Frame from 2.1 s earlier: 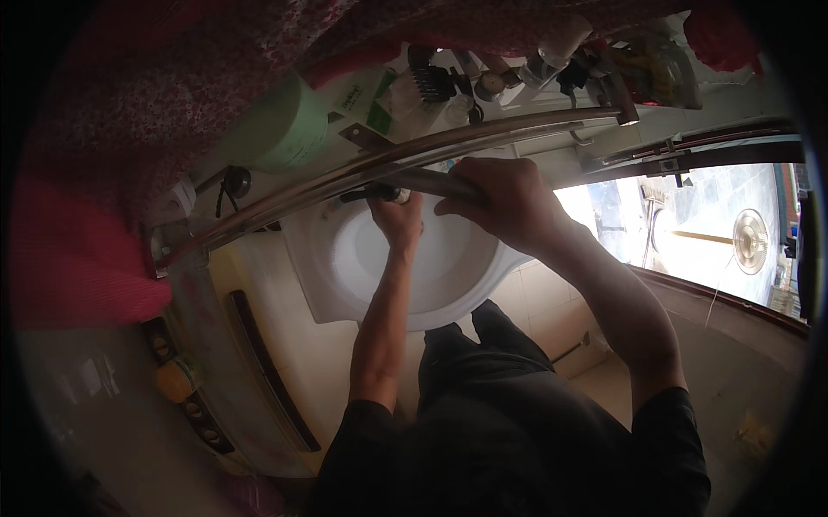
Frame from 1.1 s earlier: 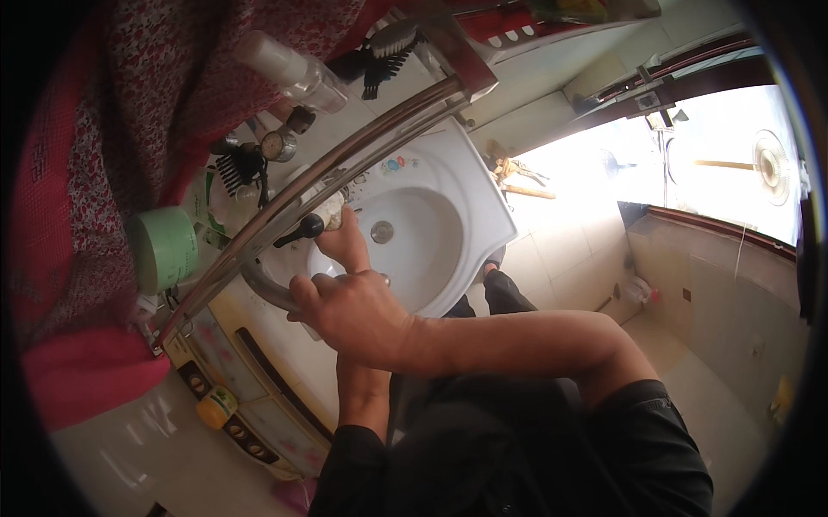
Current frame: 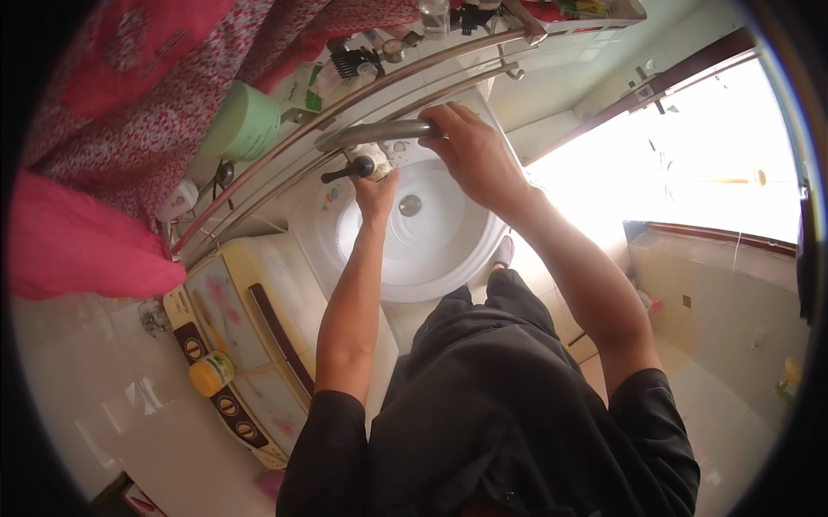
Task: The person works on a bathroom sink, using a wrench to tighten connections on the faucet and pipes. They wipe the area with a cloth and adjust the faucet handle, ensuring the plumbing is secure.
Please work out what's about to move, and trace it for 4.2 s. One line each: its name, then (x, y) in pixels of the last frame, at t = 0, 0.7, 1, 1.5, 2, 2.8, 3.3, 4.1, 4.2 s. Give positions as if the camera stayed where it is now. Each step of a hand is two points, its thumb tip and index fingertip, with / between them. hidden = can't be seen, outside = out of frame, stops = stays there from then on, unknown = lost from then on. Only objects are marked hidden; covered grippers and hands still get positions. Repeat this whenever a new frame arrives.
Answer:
cream faucet with curved metal spout: (364, 158) (354, 167) (347, 181) (339, 180) (334, 174) (319, 176) (306, 188) (303, 181) (308, 178)
left hand: (392, 169)/(359, 153) (337, 179)/(335, 167) (322, 150)/(344, 152) (322, 142)/(340, 143) (301, 166)/(326, 155) (296, 163)/(320, 162) (364, 182)/(349, 173) (364, 170)/(351, 168) (365, 170)/(349, 166)
right hand: (424, 143)/(425, 118) (398, 217)/(399, 190) (358, 196)/(379, 148) (371, 183)/(372, 146) (369, 163)/(368, 136) (362, 181)/(371, 151) (399, 238)/(400, 219) (429, 254)/(428, 239) (431, 254)/(429, 240)

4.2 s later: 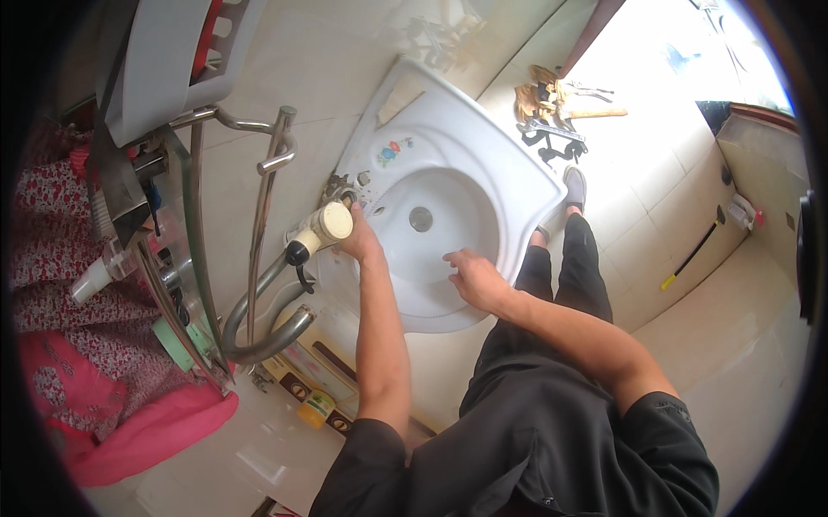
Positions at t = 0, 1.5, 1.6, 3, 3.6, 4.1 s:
cream faucet with curved metal spout: (303, 247) (308, 234) (308, 233) (339, 206) (301, 238) (300, 239)
left hand: (353, 205)/(339, 206) (325, 214)/(332, 199) (324, 214)/(330, 200) (347, 222)/(347, 211) (325, 212)/(314, 204) (325, 216)/(319, 212)
right hand: (454, 277)/(448, 260) (455, 274)/(447, 269) (453, 275)/(446, 269) (510, 253)/(510, 236) (301, 301)/(297, 288) (289, 280)/(272, 266)

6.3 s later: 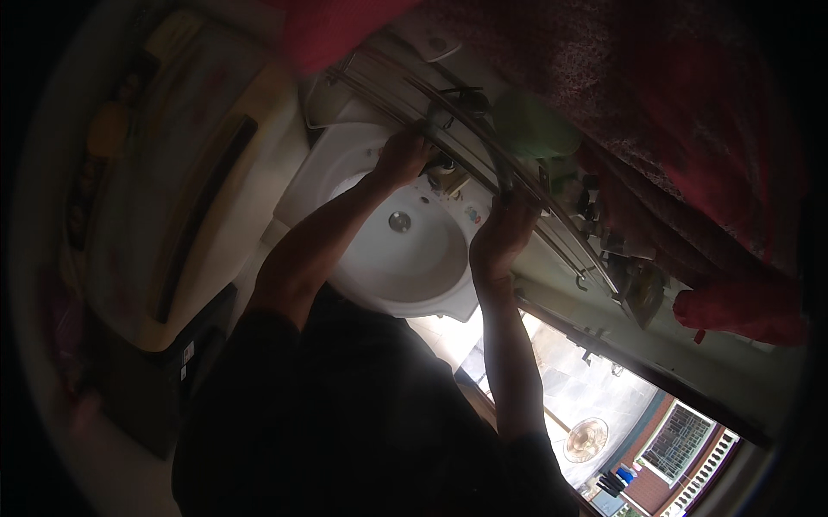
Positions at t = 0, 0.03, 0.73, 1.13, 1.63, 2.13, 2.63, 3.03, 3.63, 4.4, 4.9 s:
cream faucet with curved metal spout: (448, 165) (446, 165) (452, 166) (487, 181) (491, 193) (487, 196) (487, 195) (497, 215) (469, 214) (435, 199) (454, 221)
left hand: (436, 142)/(433, 133) (437, 142)/(434, 133) (437, 162)/(434, 151) (488, 195)/(490, 181) (489, 197)/(482, 192) (485, 173)/(471, 172) (483, 167)/(469, 168) (500, 215)/(495, 207) (415, 163)/(417, 148) (429, 176)/(424, 175) (449, 199)/(439, 194)
right hand: (495, 198)/(512, 178) (497, 196)/(513, 177) (529, 187)/(538, 168) (472, 242)/(496, 221) (448, 187)/(465, 179) (517, 198)/(564, 226) (526, 228)/(534, 228) (523, 255)/(531, 251) (448, 261)/(458, 249) (448, 243)/(462, 241) (494, 264)/(510, 256)

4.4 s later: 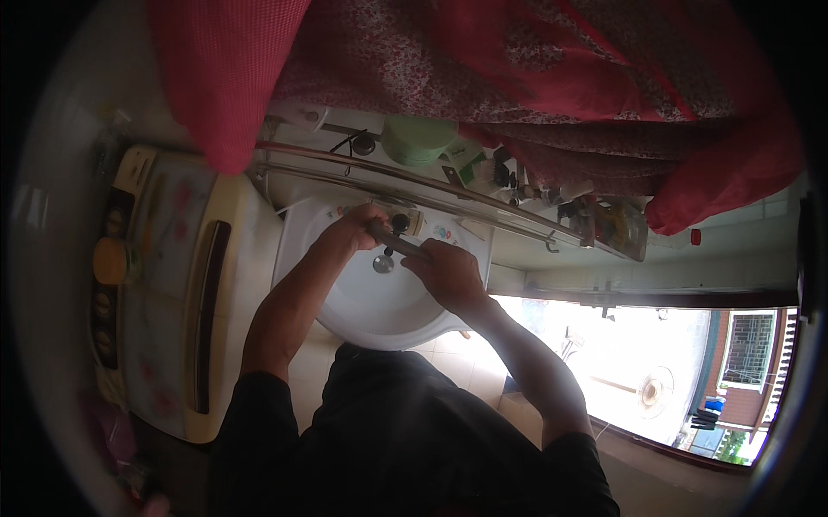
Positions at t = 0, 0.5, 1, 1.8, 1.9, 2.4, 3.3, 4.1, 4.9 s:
cream faucet with curved metal spout: (395, 233) (416, 244) (401, 248) (398, 247) (410, 251) (422, 255) (457, 235) (413, 237) (413, 234)
left hand: (388, 215)/(383, 216) (408, 227)/(399, 227) (387, 230)/(381, 230) (385, 227)/(387, 229) (397, 230)/(394, 235) (411, 239)/(406, 237) (437, 211)/(438, 214) (379, 228)/(372, 236) (482, 290)/(462, 269)
right hand: (410, 265)/(423, 258) (461, 266)/(473, 254) (419, 256)/(424, 251) (424, 246)/(428, 244) (460, 253)/(462, 252) (482, 267)/(487, 271) (475, 272)/(472, 257) (408, 235)/(423, 229) (414, 248)/(420, 216)

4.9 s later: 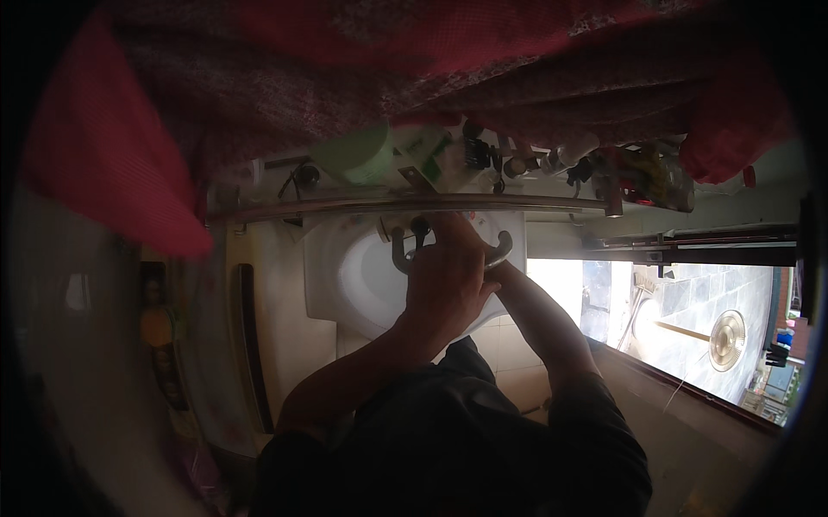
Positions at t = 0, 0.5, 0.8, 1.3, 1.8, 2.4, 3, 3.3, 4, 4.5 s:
cream faucet with curved metal spout: (414, 235) (416, 235) (417, 232) (412, 232) (407, 234) (411, 232) (395, 239) (396, 234) (424, 233) (402, 231)
left hand: (496, 284)/(467, 267) (505, 261)/(473, 265) (472, 258)/(441, 260) (446, 249)/(416, 252) (456, 271)/(419, 274) (455, 260)/(416, 264) (417, 258)/(386, 262) (410, 251)/(382, 255) (449, 250)/(427, 223) (423, 241)/(398, 212)
right hand: (428, 243)/(425, 208) (417, 223)/(412, 208) (406, 222)/(401, 204) (399, 222)/(391, 199) (406, 222)/(404, 207) (400, 223)/(396, 208) (391, 226)/(391, 213) (388, 221)/(387, 208) (394, 223)/(389, 186) (382, 217)/(382, 189)

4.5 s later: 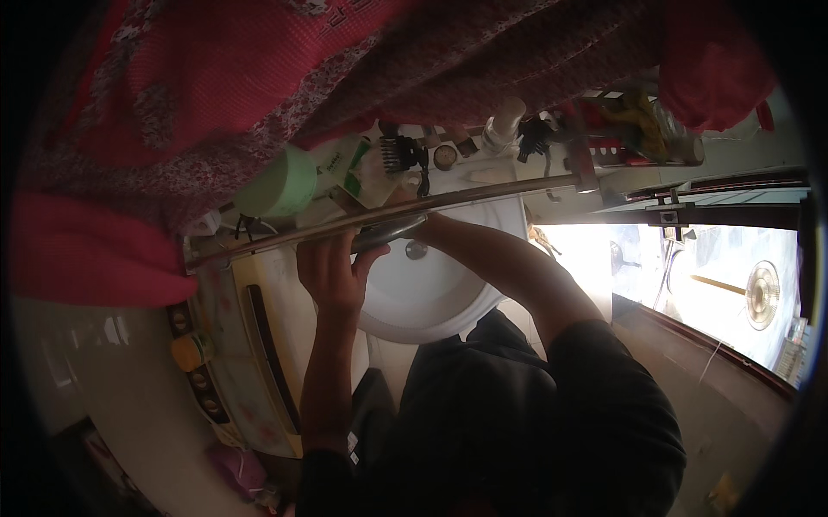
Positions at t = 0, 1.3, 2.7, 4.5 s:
cream faucet with curved metal spout: (379, 233) (411, 225) (410, 226) (414, 203)
left hand: (387, 247)/(352, 224) (410, 247)/(408, 225) (438, 242)/(413, 248) (451, 232)/(416, 203)
right hand: (367, 217)/(362, 189) (383, 213)/(376, 191) (400, 217)/(394, 195) (431, 211)/(436, 200)

